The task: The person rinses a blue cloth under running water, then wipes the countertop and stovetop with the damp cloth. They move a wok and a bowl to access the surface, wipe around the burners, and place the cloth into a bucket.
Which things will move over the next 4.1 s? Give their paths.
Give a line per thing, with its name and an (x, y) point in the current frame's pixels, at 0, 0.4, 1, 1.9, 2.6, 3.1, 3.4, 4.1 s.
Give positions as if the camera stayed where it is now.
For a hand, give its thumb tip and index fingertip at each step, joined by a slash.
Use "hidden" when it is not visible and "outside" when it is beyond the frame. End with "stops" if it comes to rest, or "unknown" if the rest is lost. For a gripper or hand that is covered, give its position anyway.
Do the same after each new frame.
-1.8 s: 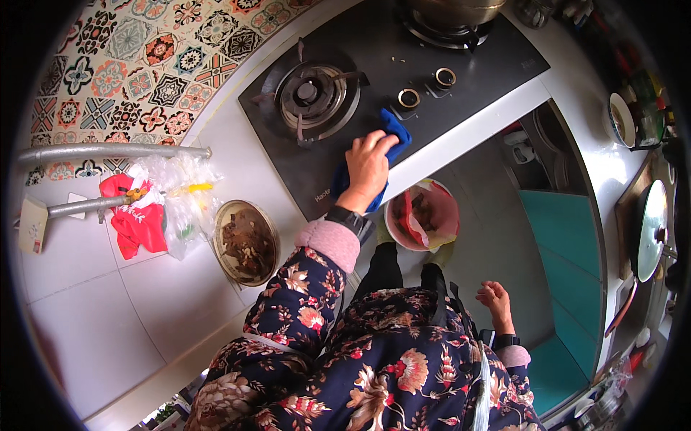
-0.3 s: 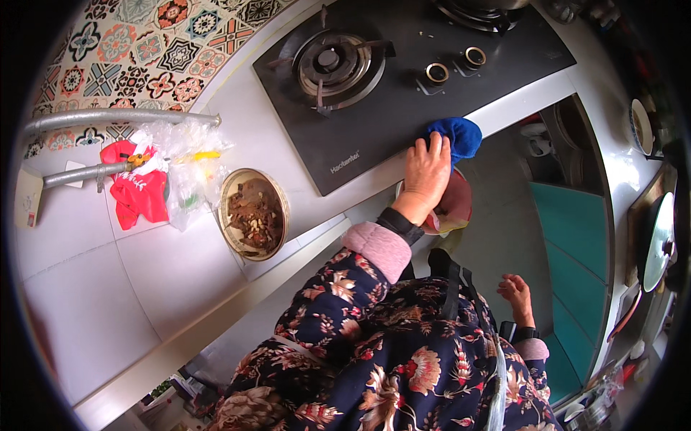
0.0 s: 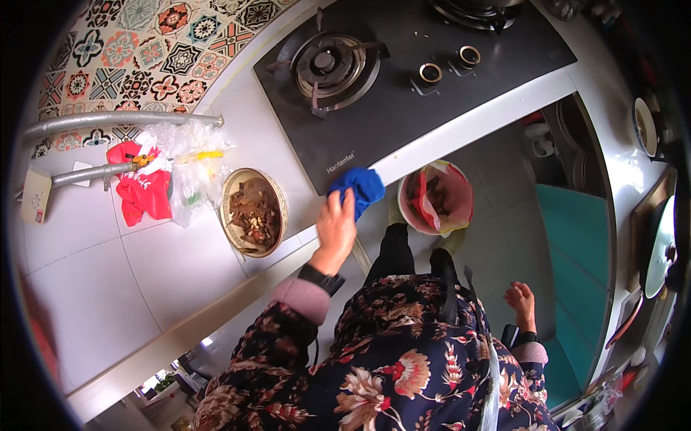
blue cloth: (360, 189) (427, 156) (436, 154) (407, 165) (417, 221) (409, 247) (430, 216) (427, 168)
left hand: (352, 207)/(354, 187) (403, 172)/(409, 155) (408, 168)/(416, 152) (387, 181)/(396, 160) (389, 197)/(395, 196) (414, 231)/(416, 225) (425, 230)/(418, 214) (426, 174)/(416, 171)
right hand: (514, 286)/(511, 284) (513, 286)/(509, 284) (515, 294)/(512, 291) (509, 303)/(506, 301) (473, 212)/(455, 195) (429, 238)/(429, 219) (448, 205)/(456, 201) (437, 145)/(448, 147)

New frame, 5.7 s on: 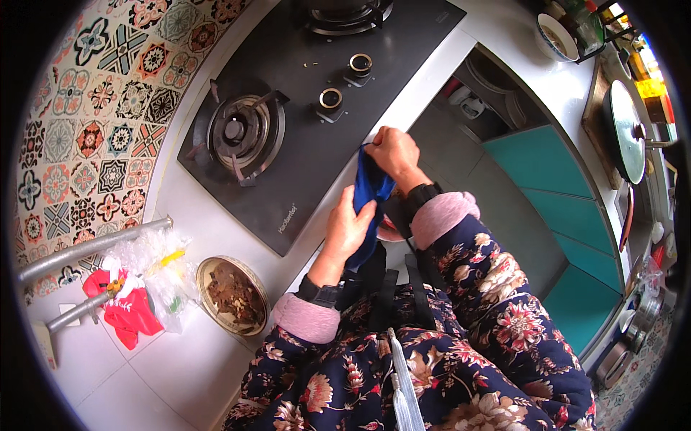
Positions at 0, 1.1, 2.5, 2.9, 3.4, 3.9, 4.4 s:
blue cloth: (369, 194) (398, 173) (326, 213) (415, 224) (349, 265) (307, 251) (312, 244)
left hand: (373, 202)/(358, 186) (382, 163)/(379, 149) (362, 174)/(361, 165) (417, 198)/(402, 192) (343, 275)/(329, 270) (301, 262)/(291, 256) (306, 260)/(297, 254)
right hand: (370, 150)/(377, 144) (432, 176)/(443, 173) (499, 250)/(498, 246) (467, 218)/(465, 191) (374, 241)/(371, 238) (336, 235)/(325, 235) (344, 241)/(314, 229)

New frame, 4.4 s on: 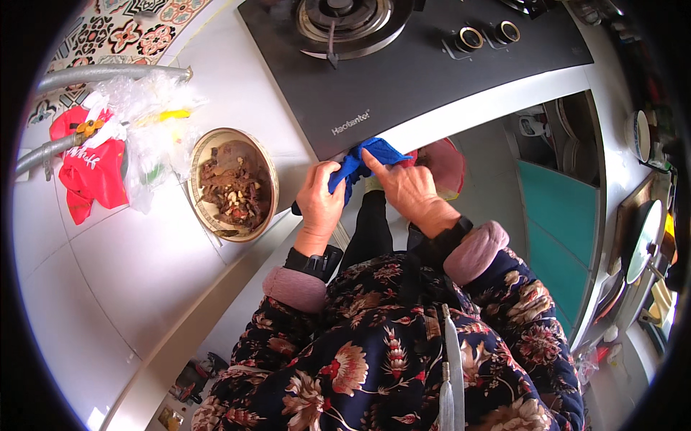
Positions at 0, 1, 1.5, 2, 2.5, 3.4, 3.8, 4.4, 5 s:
blue cloth: (357, 163) (368, 168) (422, 150) (339, 190) (349, 191) (348, 191) (342, 183) (334, 191) (490, 201)
left hand: (342, 177)/(339, 166) (375, 191)/(370, 177) (419, 184)/(412, 162) (349, 215)/(336, 198) (357, 222)/(347, 205) (351, 226)/(341, 203) (352, 218)/(329, 193) (353, 224)/(338, 202) (483, 215)/(487, 188)
right hand: (390, 177)/(367, 148) (400, 171)/(379, 144) (437, 159)/(422, 125) (362, 185)/(334, 162) (377, 189)/(355, 166) (375, 195)/(364, 167) (354, 178)/(343, 164) (345, 191)/(327, 182) (499, 201)/(493, 183)

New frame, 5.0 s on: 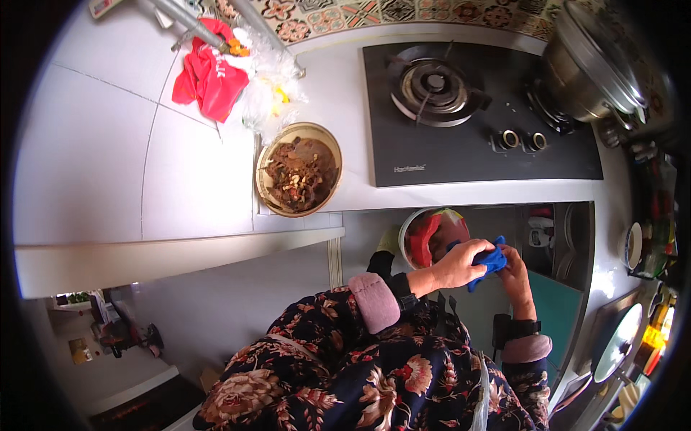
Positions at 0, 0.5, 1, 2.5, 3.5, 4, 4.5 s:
blue cloth: (489, 263) (489, 255) (399, 135) (422, 57) (428, 133) (385, 92) (423, 59)
black ring-shaped burner grate: (435, 84) (435, 84) (435, 84) (528, 139) (539, 217) stops
left hand: (482, 268)/(490, 248) (487, 223)/(495, 213) (408, 153)/(393, 130) (412, 66)/(434, 61) (438, 158)/(454, 143) (393, 114)/(400, 97) (420, 66)/(433, 63)
right hand: (495, 269)/(495, 253) (505, 258)/(506, 243) (492, 194)/(487, 188) (548, 220)/(548, 215) (540, 284)/(543, 283) (538, 291)/(541, 286) (534, 292)/(539, 289)

